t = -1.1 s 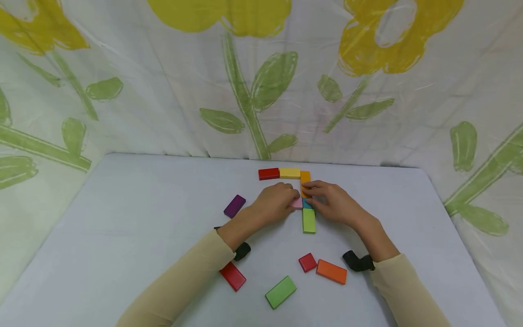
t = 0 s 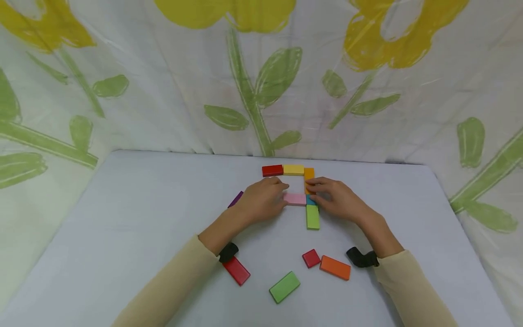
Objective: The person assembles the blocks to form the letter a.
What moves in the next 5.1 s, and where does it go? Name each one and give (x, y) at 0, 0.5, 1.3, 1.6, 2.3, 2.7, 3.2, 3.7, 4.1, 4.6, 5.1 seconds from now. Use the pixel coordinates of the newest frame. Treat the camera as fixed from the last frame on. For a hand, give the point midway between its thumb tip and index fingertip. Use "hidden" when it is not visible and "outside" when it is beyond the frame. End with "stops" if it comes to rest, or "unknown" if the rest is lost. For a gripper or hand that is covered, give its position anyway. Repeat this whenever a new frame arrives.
purple rectangular block: (236, 198) (238, 199) (242, 200) (243, 200) (258, 200) (267, 200) (271, 200) stops
left hand: (284, 196) (257, 193) (240, 200) (241, 201) (258, 201) (267, 202) (271, 201) stops

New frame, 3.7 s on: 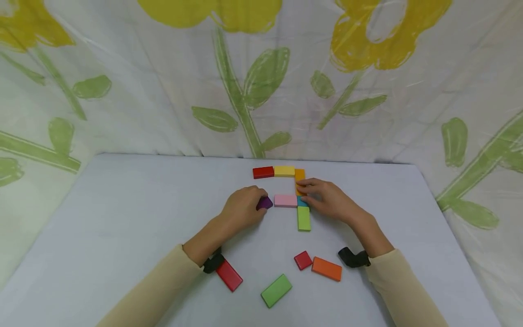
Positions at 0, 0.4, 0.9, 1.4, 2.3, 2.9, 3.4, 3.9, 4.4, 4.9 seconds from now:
left hand: (263, 205) (263, 204) (264, 204) (264, 204) (264, 200) (242, 203) (226, 214) (216, 228) (210, 239) (210, 241)

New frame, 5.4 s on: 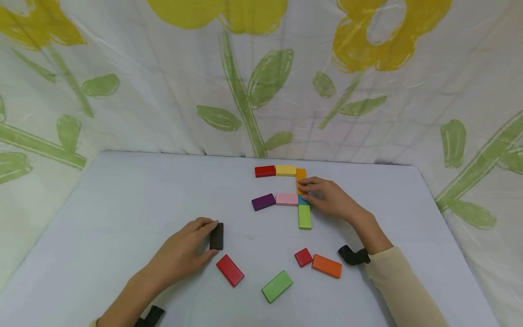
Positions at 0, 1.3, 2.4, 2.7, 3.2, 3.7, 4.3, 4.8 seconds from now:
dark brown rectangular block: (217, 236) (218, 237) (243, 221) (245, 219) stops
left hand: (212, 237) (212, 239) (241, 224) (243, 222) stops

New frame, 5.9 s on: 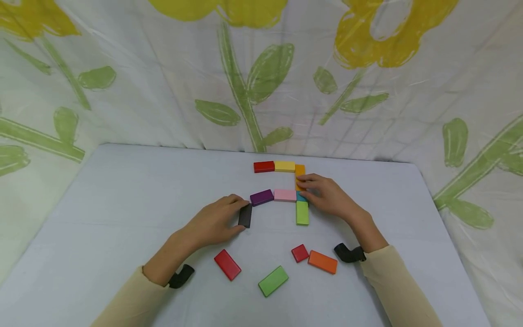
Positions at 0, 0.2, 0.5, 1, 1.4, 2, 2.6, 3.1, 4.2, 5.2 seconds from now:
red rectangular block: (228, 264) (228, 264) (228, 264) (228, 264) (228, 264) (228, 264) (229, 264) (229, 265) (247, 249) (248, 244)

